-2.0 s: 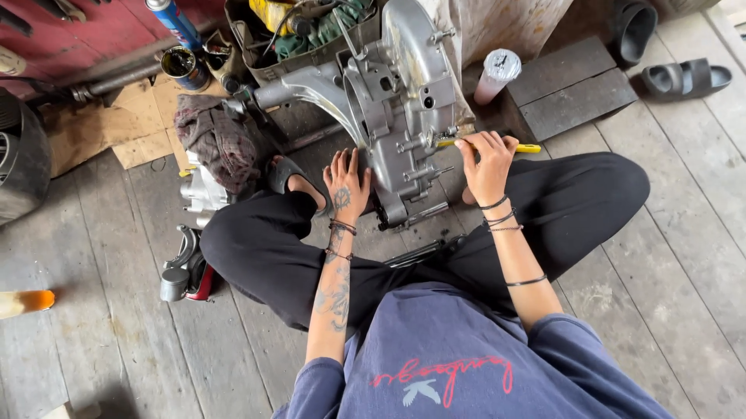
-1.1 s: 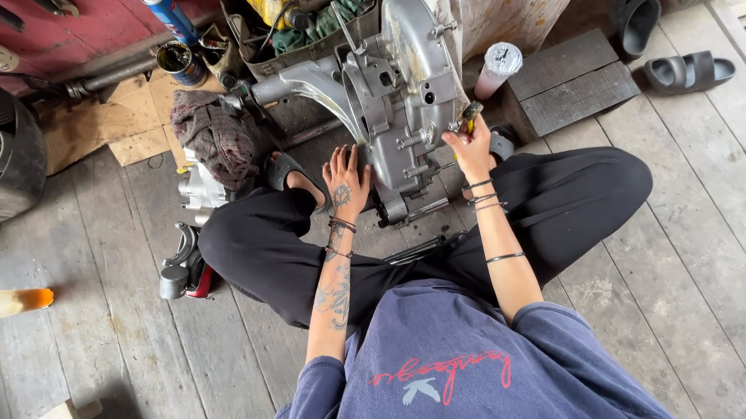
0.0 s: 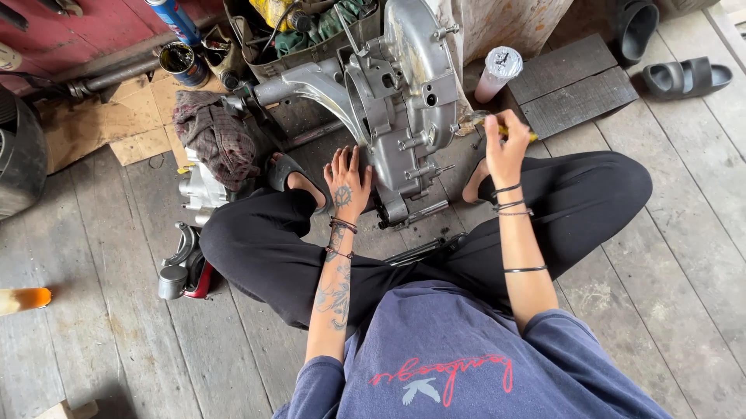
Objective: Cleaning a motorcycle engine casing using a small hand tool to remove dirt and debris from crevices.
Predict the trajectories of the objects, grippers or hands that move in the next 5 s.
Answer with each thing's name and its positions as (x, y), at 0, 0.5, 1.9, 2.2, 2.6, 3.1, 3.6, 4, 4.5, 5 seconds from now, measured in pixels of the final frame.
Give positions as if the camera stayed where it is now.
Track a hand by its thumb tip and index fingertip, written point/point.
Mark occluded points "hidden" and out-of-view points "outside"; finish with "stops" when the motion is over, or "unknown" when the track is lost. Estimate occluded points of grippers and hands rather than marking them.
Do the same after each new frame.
small yellow-handled brush: (504, 129) (506, 106) (511, 101) (498, 102) (504, 101) (512, 105) (517, 111) (521, 111) (516, 110) (506, 108)
right hand: (487, 115)/(487, 126) (458, 115)/(469, 113) (460, 106)/(477, 104) (453, 110)/(468, 106) (453, 110)/(470, 107) (459, 115)/(480, 114) (466, 117)/(487, 120) (467, 121)/(490, 123) (467, 109)/(485, 114) (458, 109)/(478, 114)

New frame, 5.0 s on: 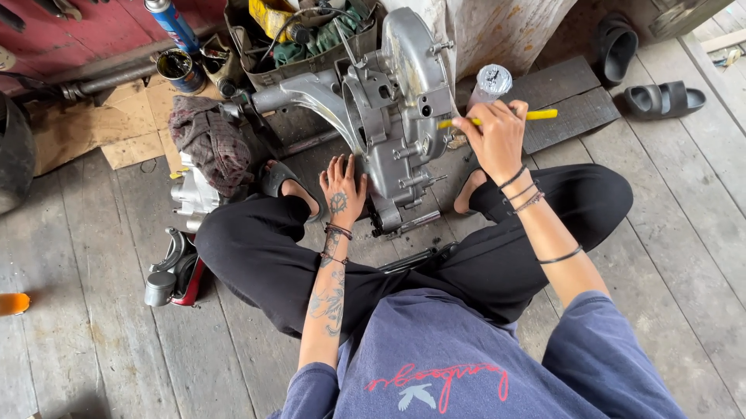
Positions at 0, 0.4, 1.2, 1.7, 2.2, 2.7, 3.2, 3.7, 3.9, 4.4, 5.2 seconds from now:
small yellow-handled brush: (497, 119) (502, 113) (494, 125) (501, 111) (491, 122) (449, 150) (448, 155) (446, 155) (447, 152) (449, 159) (446, 164)
right hand: (451, 118)/(470, 124) (454, 116)/(475, 120) (447, 129)/(468, 134) (453, 119)/(469, 119) (445, 136)/(464, 134) (441, 146)/(446, 156) (446, 152)/(440, 170) (445, 153)/(439, 171) (445, 149)/(440, 169) (448, 158)/(442, 178) (447, 161)/(441, 180)

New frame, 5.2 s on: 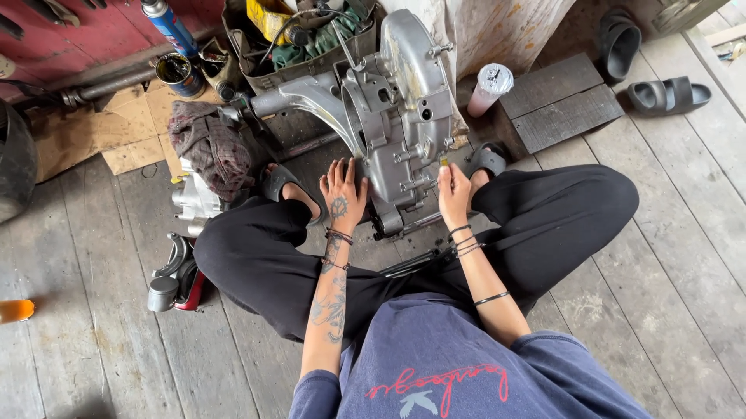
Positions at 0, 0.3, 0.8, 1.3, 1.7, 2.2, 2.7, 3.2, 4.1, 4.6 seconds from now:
small yellow-handled brush: (445, 169) (447, 171) (447, 170) (442, 176) (454, 180) (511, 116) (528, 116) (412, 187) (410, 202) (412, 190)
left hand: (366, 175)/(353, 157) (365, 174)/(353, 156) (366, 176)/(354, 158) (367, 177)/(354, 160) (366, 177)/(353, 160) (367, 183)/(355, 163) (366, 180)/(354, 163) (409, 177)/(394, 160) (406, 160)/(403, 148) (403, 151)/(408, 149)
right hand: (446, 166)/(441, 185) (446, 165)/(441, 184) (447, 166)/(438, 185) (442, 170)/(437, 189) (432, 171)/(446, 178) (458, 129)/(485, 125) (484, 123)/(501, 118) (412, 201)/(410, 183) (432, 130)/(439, 129) (429, 126)/(442, 132)

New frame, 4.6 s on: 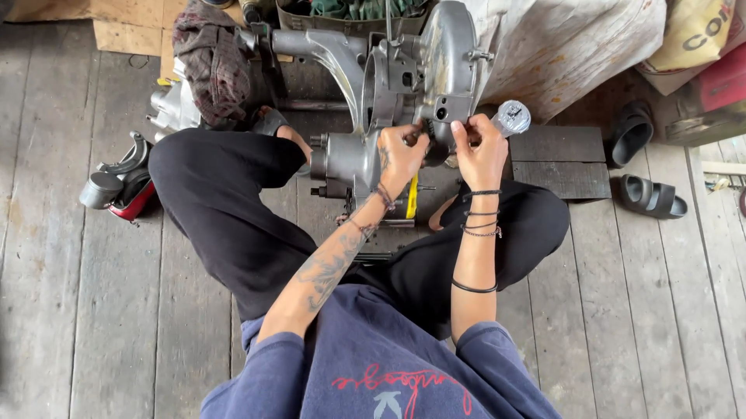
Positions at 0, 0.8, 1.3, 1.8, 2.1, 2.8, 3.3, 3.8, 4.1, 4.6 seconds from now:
small yellow-handled brush: (414, 178) (404, 191) (400, 196) (396, 200) (399, 196) (401, 203) (398, 195) (408, 206) (407, 211) (404, 199)
left hand: (421, 137)/(426, 137) (421, 150)/(419, 136) (417, 154)/(415, 141) (417, 159)/(420, 150) (417, 154)/(418, 145) (424, 159)/(422, 148) (424, 151)/(423, 141) (426, 162)/(424, 149) (427, 163)/(425, 152) (422, 152)/(421, 142)
right hand: (456, 123)/(465, 134) (457, 125)/(459, 139) (452, 142)/(455, 157) (452, 145)/(455, 160) (452, 143)/(456, 156) (456, 141)/(458, 147) stops

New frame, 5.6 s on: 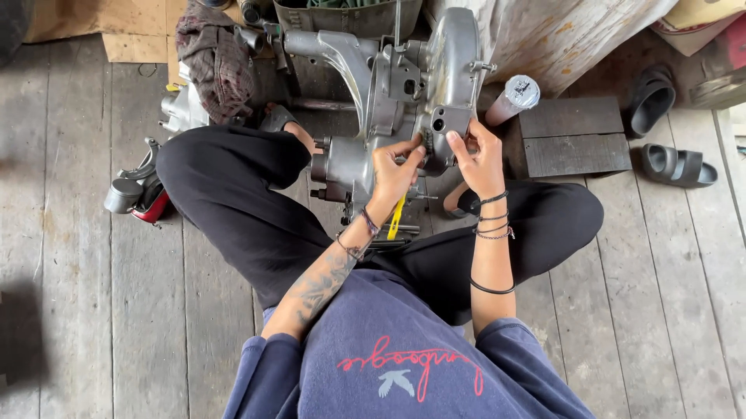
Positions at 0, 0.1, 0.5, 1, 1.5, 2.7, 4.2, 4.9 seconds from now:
small yellow-handled brush: (403, 194) (403, 201) (404, 198) (396, 193) (404, 200) (388, 200) (403, 205) (406, 200)
left hand: (419, 147)/(418, 138) (421, 153)/(419, 143) (422, 151)/(419, 140) (417, 145)/(418, 136) (425, 154)/(423, 142) (414, 167)/(414, 155) (420, 166)/(419, 151) (424, 159)/(425, 146)

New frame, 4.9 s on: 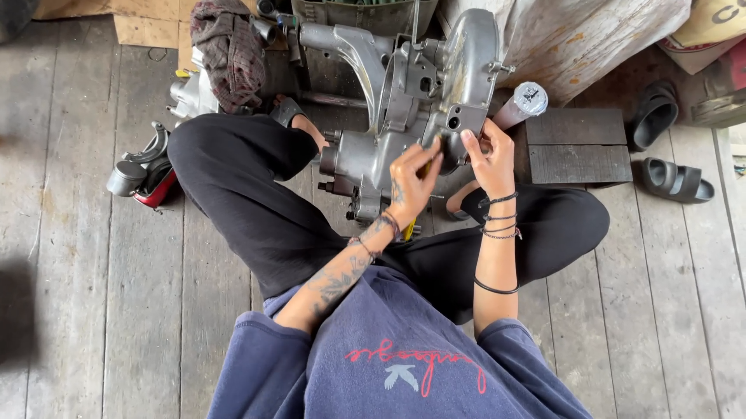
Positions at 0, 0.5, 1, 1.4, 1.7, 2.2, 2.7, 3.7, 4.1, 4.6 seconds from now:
small yellow-handled brush: (420, 193) (417, 197) (420, 197) (425, 202) (425, 195) (412, 181) (417, 196) (414, 194) (407, 194) (406, 185)
left hand: (440, 153)/(442, 141) (436, 157)/(437, 144) (440, 155)/(441, 143) (450, 171)/(451, 172) (446, 158)/(449, 147) (434, 158)/(440, 145) (447, 164)/(451, 150) (440, 151)/(439, 140) (435, 151)/(436, 142) (428, 141)/(429, 132)
right hand: (465, 130)/(464, 138) (464, 129)/(464, 138) (464, 129)/(465, 137) (466, 126)/(465, 133) (463, 131)/(465, 138) (465, 126)/(469, 136) (465, 129)/(471, 140) (483, 125)/(477, 142) (478, 123)/(472, 141) (478, 119)/(471, 141)

